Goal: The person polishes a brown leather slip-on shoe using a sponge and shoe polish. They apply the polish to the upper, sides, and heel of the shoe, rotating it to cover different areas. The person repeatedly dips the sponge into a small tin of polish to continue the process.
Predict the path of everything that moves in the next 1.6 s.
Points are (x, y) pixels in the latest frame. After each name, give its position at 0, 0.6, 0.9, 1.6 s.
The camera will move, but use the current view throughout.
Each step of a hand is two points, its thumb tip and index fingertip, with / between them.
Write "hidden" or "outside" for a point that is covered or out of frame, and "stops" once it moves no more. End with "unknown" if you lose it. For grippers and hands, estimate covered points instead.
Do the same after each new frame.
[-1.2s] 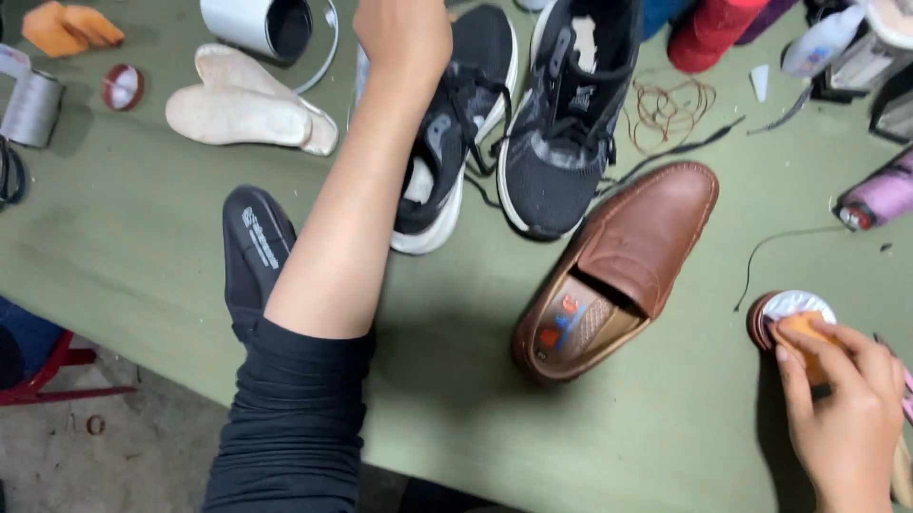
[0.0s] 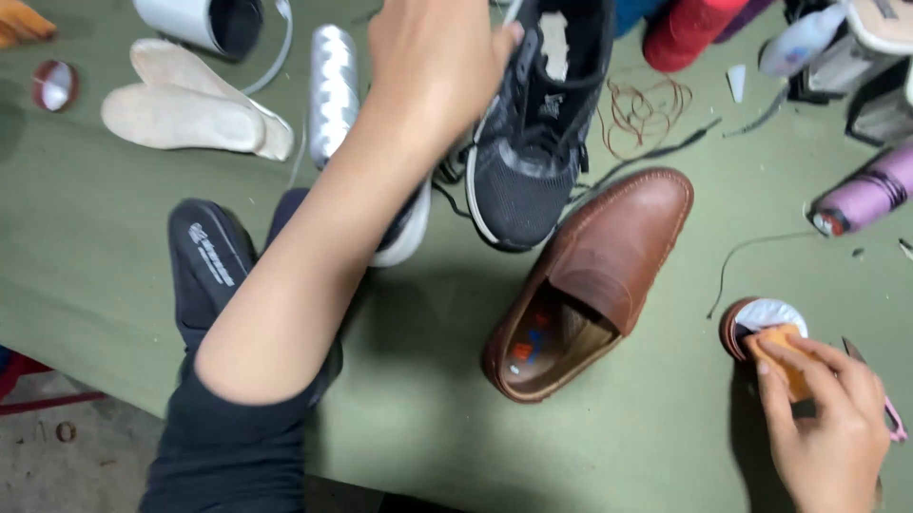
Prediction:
brown leather slip-on shoe: (589, 282) (596, 273) (596, 260) (591, 302)
orange polish-stained sponge: (779, 358) (756, 378) (754, 400) (665, 401)
right hand: (771, 357)/(777, 340) (756, 391)/(776, 354) (762, 416)/(783, 376) (702, 420)/(686, 365)

